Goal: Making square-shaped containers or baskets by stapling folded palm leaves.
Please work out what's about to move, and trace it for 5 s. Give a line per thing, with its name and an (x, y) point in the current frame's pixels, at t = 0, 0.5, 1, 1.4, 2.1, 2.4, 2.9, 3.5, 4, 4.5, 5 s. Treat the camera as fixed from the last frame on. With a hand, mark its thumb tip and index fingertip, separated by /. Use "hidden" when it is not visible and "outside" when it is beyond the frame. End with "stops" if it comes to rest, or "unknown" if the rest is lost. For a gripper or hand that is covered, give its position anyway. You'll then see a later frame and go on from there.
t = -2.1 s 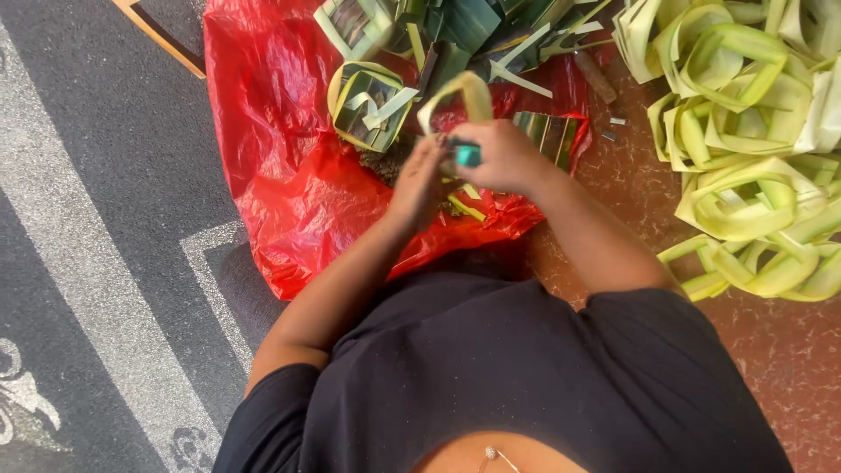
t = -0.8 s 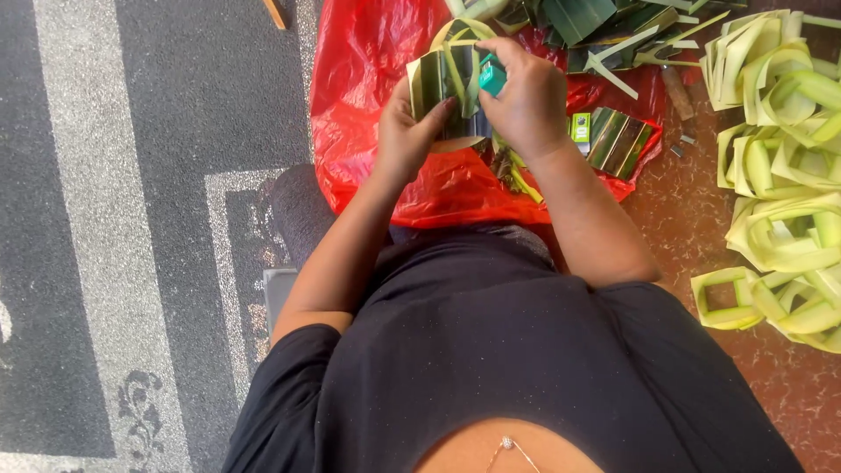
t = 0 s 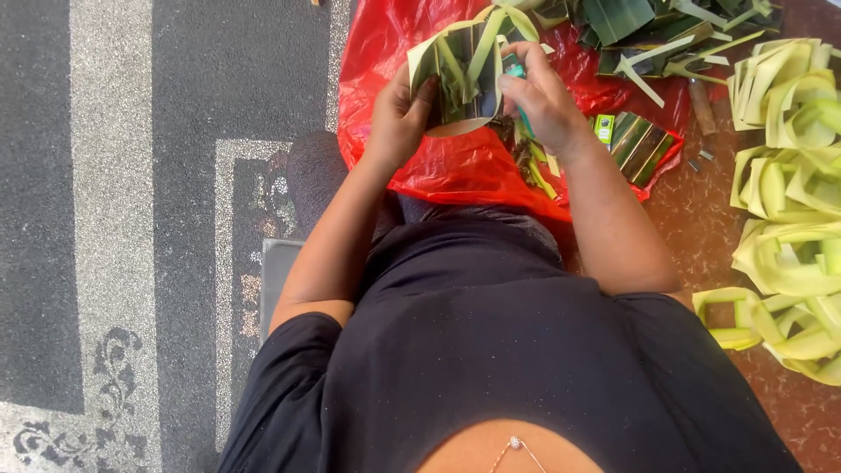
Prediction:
teal stapler: (516, 76) (490, 92) (486, 79) (471, 82) (489, 71) (474, 108) (615, 81) (824, 167) (632, 18) outside (559, 34)
pale palm-leaf square frame: (457, 79) (457, 90) (438, 98) (450, 104) (455, 114) (466, 125) (472, 67) (526, 100) (523, 118) stops
dark green leaf square with pale strips: (460, 79) (456, 85) (437, 98) (451, 112) (455, 119) (462, 132) (471, 69) (528, 100) (523, 119) stops
pale palm-leaf square frame: hidden hidden hidden hidden hidden hidden hidden outside (503, 74) (456, 46) (496, 49)
dark green leaf square with pale strips: hidden hidden hidden hidden hidden hidden hidden hidden hidden outside (493, 58)
left hand: (434, 80)/(438, 57) (433, 95)/(439, 66) (431, 100)/(427, 71) (435, 101)/(428, 86) (424, 97)/(425, 88) (438, 106)/(442, 94) (457, 65)/(461, 50) (509, 82)/(505, 47) (472, 100)/(474, 76) (424, 57)/(428, 34) (442, 42)/(467, 27)
right hand: (505, 77)/(508, 58) (468, 111)/(476, 87) (468, 88)/(483, 23) (459, 103)/(468, 71) (476, 80)/(485, 36) (472, 126)/(472, 81) (593, 94)/(616, 62) (806, 167)/(819, 157) (619, 23)/(624, 3) outside (527, 32)/(539, 22)

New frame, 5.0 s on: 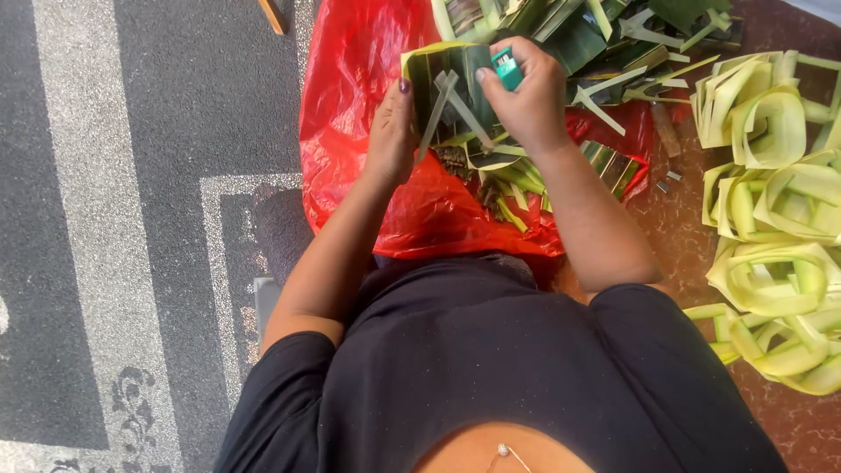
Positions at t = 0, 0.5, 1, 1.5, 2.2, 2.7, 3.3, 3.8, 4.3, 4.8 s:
teal stapler: (507, 71) (508, 83) (503, 86) (504, 100) (509, 99) (504, 104) (490, 97) (479, 99) (458, 122) (462, 107)
pale palm-leaf square frame: (447, 89) (442, 92) (445, 102) (449, 138) (444, 95) (432, 110) (434, 104) (424, 111) (425, 115) (403, 136)
dark green leaf square with pale strips: (451, 95) (442, 96) (446, 104) (449, 140) (444, 95) (432, 110) (434, 104) (424, 108) (425, 117) (406, 136)
left hand: (403, 82)/(426, 68) (424, 93)/(423, 70) (432, 104)/(432, 84) (413, 103)/(420, 76) (421, 111)/(427, 100) (421, 119)/(427, 104) (417, 114)/(417, 99) (419, 120)/(407, 91) (408, 117)/(411, 112) (393, 134)/(397, 115)
right hand: (478, 71)/(488, 62) (468, 94)/(477, 82) (476, 84)/(482, 77) (479, 113)/(479, 101) (470, 101)/(478, 79) (467, 113)/(472, 89) (453, 106)/(466, 94) (449, 105)/(455, 89) (438, 135)/(448, 103) (434, 121)/(444, 68)

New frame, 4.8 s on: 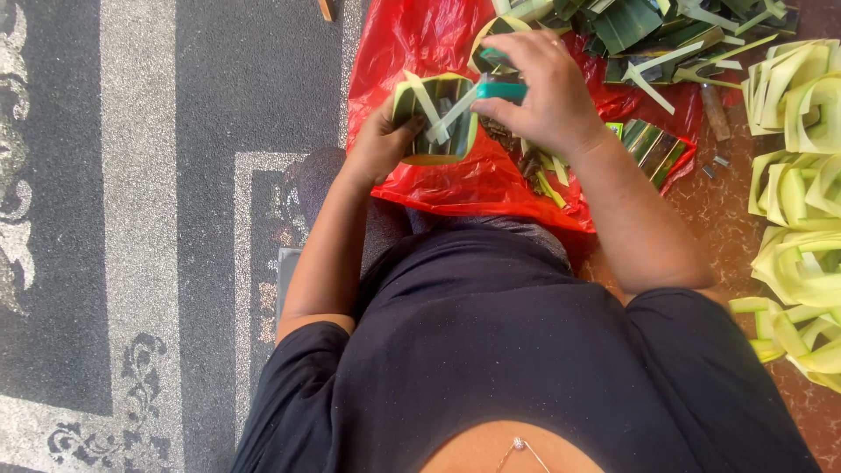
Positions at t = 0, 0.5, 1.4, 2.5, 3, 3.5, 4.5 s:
teal stapler: (501, 89) (500, 99) (585, 82) (832, 165) (626, 76) (609, 59) (568, 20)
pale palm-leaf square frame: (434, 118) (448, 103) (489, 96) (546, 103) stops
dark green leaf square with pale strips: (436, 118) (448, 111) (489, 97) (547, 103) stops
pale palm-leaf square frame: (815, 116) (815, 116) (815, 116) (836, 121) (561, 80) (511, 13) (469, 179)
pale palm-leaf square frame: hidden hidden hidden (765, 108) (738, 118) stops
left hand: (423, 115)/(428, 96) (424, 111)/(415, 98) (469, 100)/(473, 90) (517, 106)/(521, 75) (508, 117)/(509, 88) (444, 53)/(455, 44) (458, 162)/(446, 116)
right hand: (470, 102)/(485, 47) (469, 111)/(478, 60) (566, 99)/(571, 73) (817, 160)/outside (598, 76)/(596, 62) outside (534, 26)/(536, 21)

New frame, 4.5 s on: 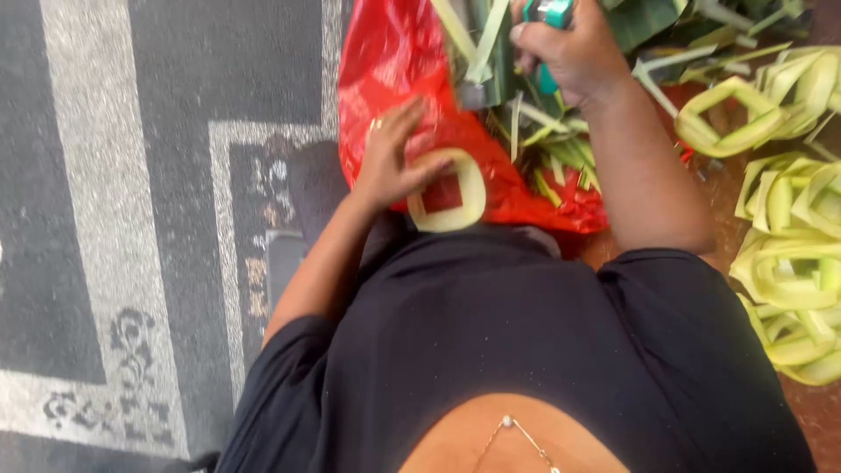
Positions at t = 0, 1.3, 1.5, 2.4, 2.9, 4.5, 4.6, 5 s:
teal stapler: (552, 24) (503, 142) (504, 132) (482, 132) (468, 130) hidden (768, 129) (590, 138)
pale palm-leaf square frame: (445, 191) (449, 153) (448, 139) (447, 127) (443, 134) (508, 125) (514, 133) (512, 136)
dark green leaf square with pale strips: (481, 59) (453, 152) (451, 138) (446, 130) (442, 140) (504, 124) (510, 132) (509, 136)
pale palm-leaf square frame: (727, 117) (727, 117) (727, 117) (727, 117) (727, 117) hidden (713, 129) (535, 110)
left hand: (442, 165)/(429, 118) (436, 154)/(425, 137) (438, 151)/(440, 143) (427, 136)/(434, 126) (424, 140)/(434, 133) (497, 134)/(494, 91) (506, 138)/(505, 97) (557, 175)/(543, 126)
right hand: (518, 30)/(520, 24) (470, 154)/(479, 133) (471, 139)/(480, 121) (458, 148)/(475, 110) (458, 143)/(467, 91) unknown

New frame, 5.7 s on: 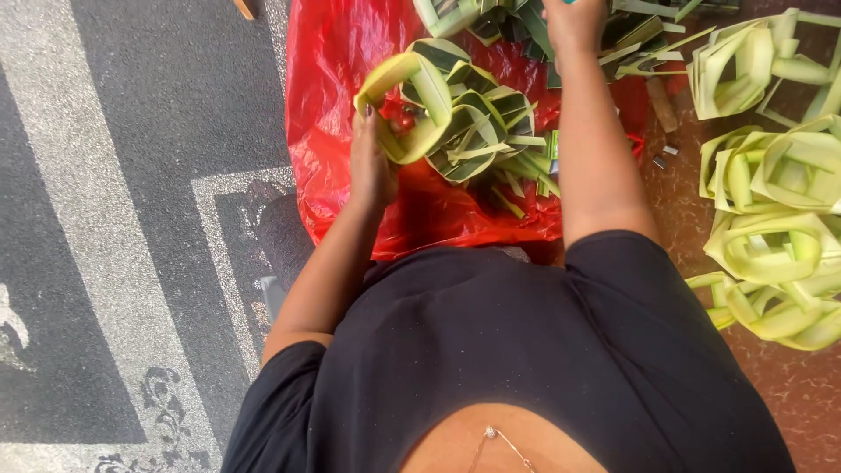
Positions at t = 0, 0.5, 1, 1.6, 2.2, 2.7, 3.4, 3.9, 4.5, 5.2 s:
teal stapler: (568, 3) (533, 29) (458, 104) (463, 97) (449, 108) (440, 115) (450, 98) (590, 97) (743, 96) (662, 103)
pale palm-leaf square frame: (403, 106) (386, 96) (393, 108) (400, 110) (391, 117) (403, 119) (410, 129) (445, 160) (477, 146) (484, 145)
dark green leaf square with pale strips: hidden (496, 15) (403, 109) (407, 104) (398, 111) (407, 118) (413, 131) (444, 162) (474, 145) (483, 145)
pale palm-leaf square frame: (732, 68) (732, 68) (732, 68) (732, 68) (732, 68) (732, 68) (732, 68) (732, 68) (732, 90) (494, 137)
left hand: (371, 109)/(377, 97) (352, 101)/(361, 90) (366, 102)/(394, 93) (397, 111)/(394, 92) (392, 112)/(384, 95) (396, 114)/(391, 97) (387, 123)/(377, 108) (417, 136)/(413, 121) (433, 147)/(420, 115) (466, 162)/(469, 122)
right hand: outside (521, 21)/(532, 6) (436, 94)/(442, 90) (428, 115)/(436, 95) (433, 118)/(440, 102) (429, 122)/(446, 100) (435, 118)/(443, 83) (443, 143)/(441, 115) (736, 93)/(756, 89) (624, 95)/(620, 99)

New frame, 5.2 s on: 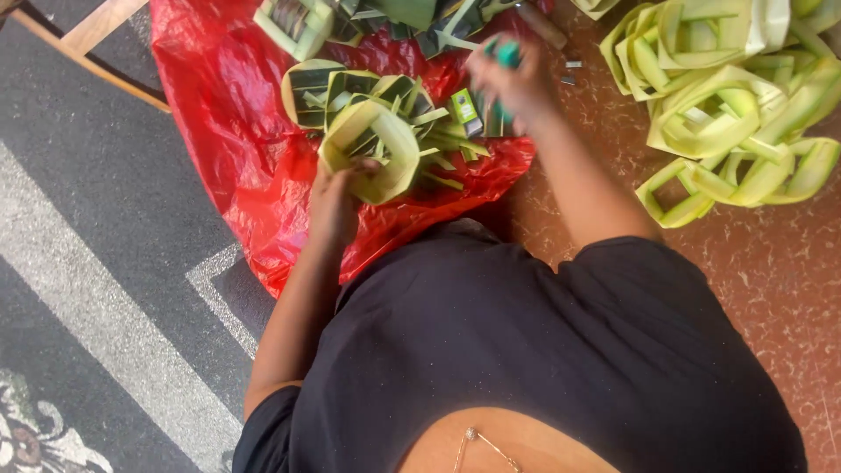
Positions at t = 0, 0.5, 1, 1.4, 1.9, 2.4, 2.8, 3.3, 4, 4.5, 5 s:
teal stapler: (505, 55) (448, 19) (421, 110) (366, 126) (352, 116) (346, 142) (334, 156) (344, 158) (296, 203) (274, 210) (347, 214)
pale palm-leaf square frame: (369, 151) (374, 212) (304, 133) (292, 140) (299, 155) (316, 161) (321, 178) (343, 220) (387, 196) stops
dark green leaf square with pale strips: hidden (418, 2) (364, 100) (313, 127) (309, 145) (322, 156) (329, 176) (346, 220) (387, 196) stops
small strip of staples: (568, 81) (568, 81) (568, 81) (568, 81) (568, 81) (568, 81) (568, 81) (568, 81) (568, 81) (506, 92) (429, 105)
left hand: (365, 181)/(352, 144) (359, 232)/(376, 211) (310, 158)/(324, 129) (307, 156)/(292, 135) (306, 160)/(293, 142) (310, 170)/(302, 150) (323, 182)/(327, 163) (328, 219)/(289, 205) (213, 193)/(248, 177) (240, 190)/(254, 178) (314, 173)/(344, 177)
right hand: (468, 64)/(469, 67) (445, 31)/(446, 5) (392, 100)/(390, 79) (341, 132)/(353, 123) (343, 131)/(345, 111) (334, 164)/(342, 130) (329, 168)/(305, 125) (334, 159)/(331, 153) (377, 217)/(373, 198) (570, 65)/(565, 56) (445, 94)/(441, 85)

